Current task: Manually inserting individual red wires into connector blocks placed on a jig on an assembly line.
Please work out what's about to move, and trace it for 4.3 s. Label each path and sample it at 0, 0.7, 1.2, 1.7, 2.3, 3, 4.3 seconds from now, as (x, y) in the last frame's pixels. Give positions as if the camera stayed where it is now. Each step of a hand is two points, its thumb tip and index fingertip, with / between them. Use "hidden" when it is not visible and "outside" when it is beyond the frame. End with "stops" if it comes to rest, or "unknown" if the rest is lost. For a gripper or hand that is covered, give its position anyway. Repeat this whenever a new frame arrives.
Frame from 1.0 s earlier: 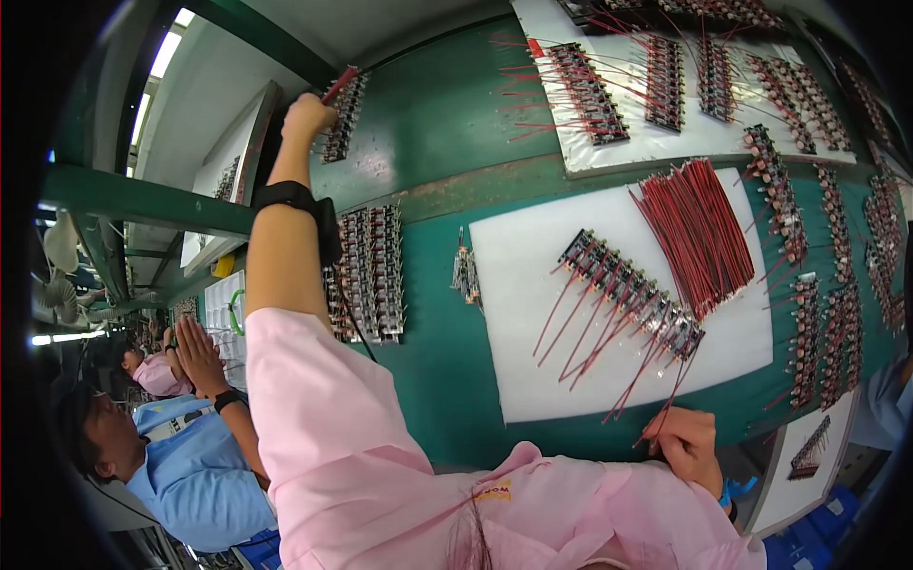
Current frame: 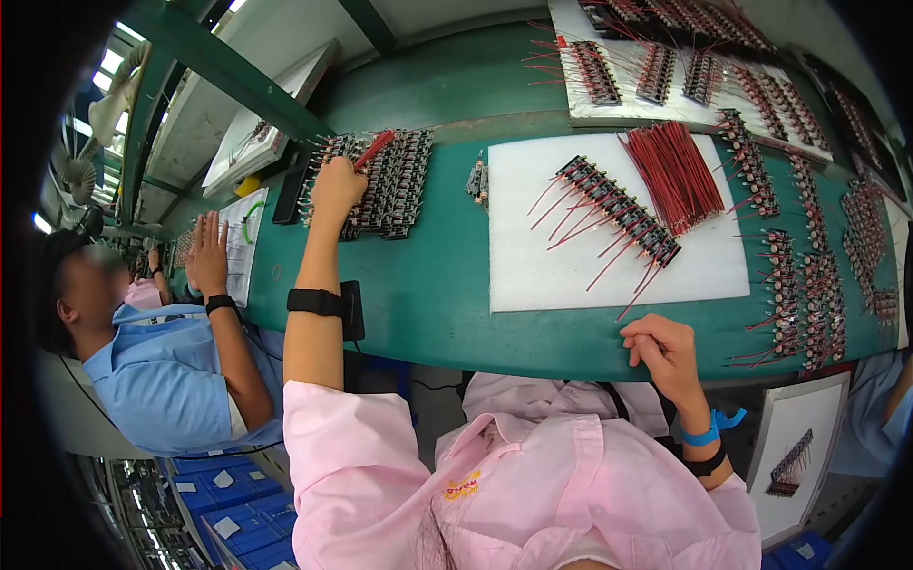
small bundle of red wires: (371, 151) (373, 131) (548, 139) (537, 128) (507, 152) (478, 149) (356, 316)
connector block strip with red wires: (619, 209) (619, 209) (619, 209) (622, 207) (604, 229) (570, 207) (579, 218)
left hand: (355, 174)/(348, 174) (411, 152)/(411, 175) (546, 162)/(537, 173) (542, 160)/(536, 169) (515, 189)/(495, 194) (488, 181)/(479, 189) (393, 295)/(408, 328)
right hand: (642, 336)/(627, 334) (671, 302)/(661, 289) (682, 271)/(670, 269) (666, 256)/(663, 257) (657, 279)/(651, 277) (706, 360)/(688, 359) (547, 407)/(546, 403)

